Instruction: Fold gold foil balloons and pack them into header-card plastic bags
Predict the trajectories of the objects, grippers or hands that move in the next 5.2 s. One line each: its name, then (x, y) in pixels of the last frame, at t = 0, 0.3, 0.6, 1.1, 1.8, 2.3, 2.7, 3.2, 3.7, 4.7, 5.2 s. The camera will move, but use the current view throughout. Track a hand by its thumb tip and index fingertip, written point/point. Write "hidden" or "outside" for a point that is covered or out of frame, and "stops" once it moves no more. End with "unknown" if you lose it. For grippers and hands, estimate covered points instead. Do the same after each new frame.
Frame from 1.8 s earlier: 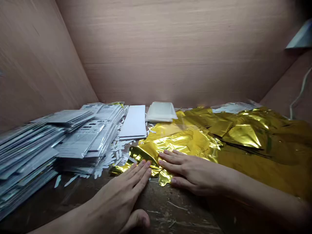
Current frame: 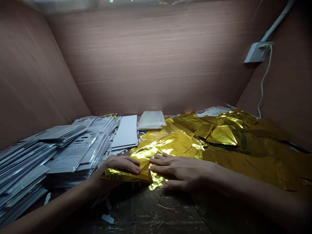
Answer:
gold foil balloon: (149, 159) (150, 162) (151, 174) (153, 176) (153, 176) (155, 175) (165, 169) (171, 166) (174, 159) (168, 165) (171, 166)
left hand: (134, 178)/(138, 175) (130, 180)/(136, 179) (132, 195)/(142, 202) (135, 197)/(145, 204) (133, 197)/(138, 203) (134, 200)/(137, 199) (173, 166)/(161, 163) (179, 168)/(175, 147) (177, 172)/(177, 170) (165, 174)/(172, 176) (163, 160)/(172, 159)
right hand: (164, 195)/(145, 171) (173, 143)/(166, 129) (177, 151)/(170, 137) (177, 152)/(174, 140) (177, 147)/(182, 144) (187, 148)/(185, 143) (184, 153)/(184, 153) (182, 147)/(180, 146) (180, 150)/(181, 150) (176, 165)/(168, 165) (182, 173)/(193, 183)

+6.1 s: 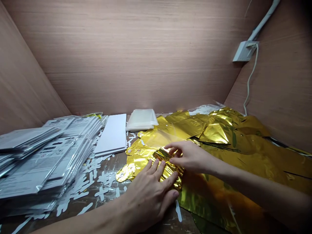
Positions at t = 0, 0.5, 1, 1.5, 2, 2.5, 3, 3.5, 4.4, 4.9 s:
gold foil balloon: (167, 166) (163, 164) (170, 156) (187, 148) (191, 149) (167, 200) (164, 201) (163, 200) (163, 202) (169, 224)
white printed header card: (112, 133) (112, 133) (113, 131) (109, 128) (137, 170) (144, 175) (144, 176) (144, 176) (143, 168) (163, 193)
left hand: (177, 192)/(181, 173) (152, 153)/(151, 152) (109, 152)/(109, 156) (101, 140)/(97, 136) (152, 214)/(153, 215) (166, 223)/(165, 198) (152, 209)/(161, 196) (168, 222)/(163, 187) outside/(163, 191) outside/(175, 208)
right hand: (171, 159)/(165, 149) (162, 156)/(168, 157) (168, 149)/(174, 152) (183, 139)/(195, 143) (185, 142)/(193, 146) (161, 187)/(165, 189) (163, 183)/(160, 184) (159, 178)/(158, 177) (152, 161)/(149, 158) (157, 164)/(155, 170)

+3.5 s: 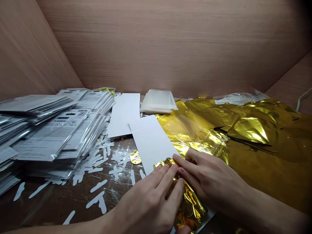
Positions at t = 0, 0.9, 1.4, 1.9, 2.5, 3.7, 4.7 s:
gold foil balloon: (184, 194) (182, 194) (192, 221) hidden hidden hidden hidden
white printed header card: (161, 162) (160, 153) (184, 185) (187, 199) (175, 191) (191, 151) (232, 103)
clear plastic bag: (159, 100) (159, 100) (159, 100) (159, 100) (159, 100) (159, 100) (177, 125)
left hand: (191, 220)/(184, 179) outside/(181, 182) outside/(199, 205) outside/(194, 201) (161, 169)/(154, 163) (173, 148)/(179, 142) (181, 127)/(170, 122)
right hand: (179, 168)/(175, 166) (171, 147)/(167, 144) (177, 153)/(174, 158) unknown

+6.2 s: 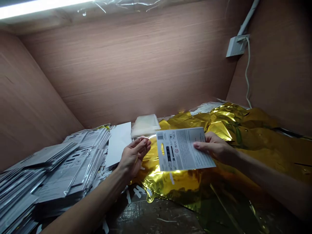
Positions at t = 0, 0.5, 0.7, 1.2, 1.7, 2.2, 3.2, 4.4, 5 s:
white printed header card: (184, 150) (184, 153) (180, 149) (179, 143) (175, 145) (166, 145) (161, 145) (158, 146) (157, 145)
clear plastic bag: (149, 148) (148, 144) (148, 139) (145, 141) (142, 143) (146, 140) (158, 145) stops
left hand: (146, 141)/(144, 138) (147, 141)/(145, 139) (149, 142)/(149, 139) (152, 144)/(152, 140) (156, 147)/(156, 141) (152, 144)/(153, 140) (159, 145)/(158, 140) (158, 146)/(158, 143) (160, 146)/(160, 143)
right hand: (193, 145)/(195, 152) (190, 149)/(193, 154) (188, 146)/(192, 155) (186, 144)/(192, 150) (183, 145)/(186, 155) (179, 150)/(185, 161) (175, 153)/(181, 164) (173, 155)/(177, 165) (173, 153)/(178, 164)

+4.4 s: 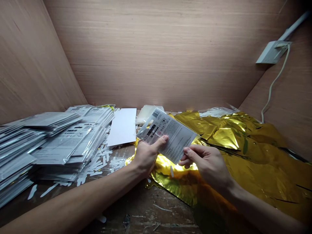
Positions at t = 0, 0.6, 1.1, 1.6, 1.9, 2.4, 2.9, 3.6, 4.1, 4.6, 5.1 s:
white printed header card: (167, 136) (166, 135) (166, 134) (160, 135) (160, 136) (157, 137) (156, 137) (158, 138) (158, 138) (166, 143) (165, 140)
clear plastic bag: (166, 136) (166, 135) (166, 134) (160, 135) (160, 136) (157, 137) (156, 137) (158, 138) (158, 138) (166, 144) (165, 140)
white plastic straw: hidden hidden hidden hidden hidden (209, 100) (200, 128) (200, 131) (189, 130) hidden hidden
white plastic straw: hidden hidden hidden hidden hidden (202, 104) (182, 119) stops
white plastic straw: hidden hidden hidden hidden hidden (205, 106) (176, 129) stops
left hand: (168, 136)/(166, 133) (170, 136)/(169, 134) (171, 137)/(171, 137) (164, 137)/(160, 132) (163, 137)/(159, 132) (156, 134)/(156, 131) (154, 133)/(157, 131) (156, 134)/(158, 132) (158, 136)/(160, 133) (168, 141)/(166, 136) (164, 135)/(158, 125)
right hand: (183, 148)/(183, 159) (182, 146)/(183, 158) (182, 146)/(183, 157) (210, 110)/(211, 115) (198, 115)/(200, 112) (208, 97)/(207, 98) (206, 122)/(212, 116) (206, 129)/(212, 126) (197, 140)/(198, 133) (194, 146)/(189, 135) (185, 156)/(180, 150)

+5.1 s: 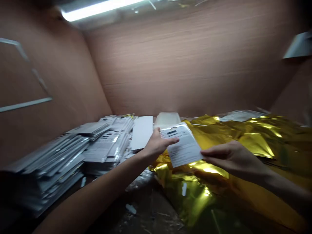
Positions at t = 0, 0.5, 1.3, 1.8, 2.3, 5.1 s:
white printed header card: (181, 144) (172, 158) (171, 154) (172, 156) (170, 151) (91, 128)
clear plastic bag: (181, 144) (172, 160) (171, 156) (172, 156) (170, 151) (91, 128)
left hand: (180, 140)/(174, 130) (169, 170)/(173, 171) (170, 170)/(171, 168) (169, 170)/(170, 168) (173, 175)/(176, 180) (101, 125)/(103, 121)
right hand: (202, 160)/(196, 155) (188, 167)/(185, 168) (179, 183)/(171, 180) (236, 115)/(224, 114) (198, 170)/(187, 167) unknown

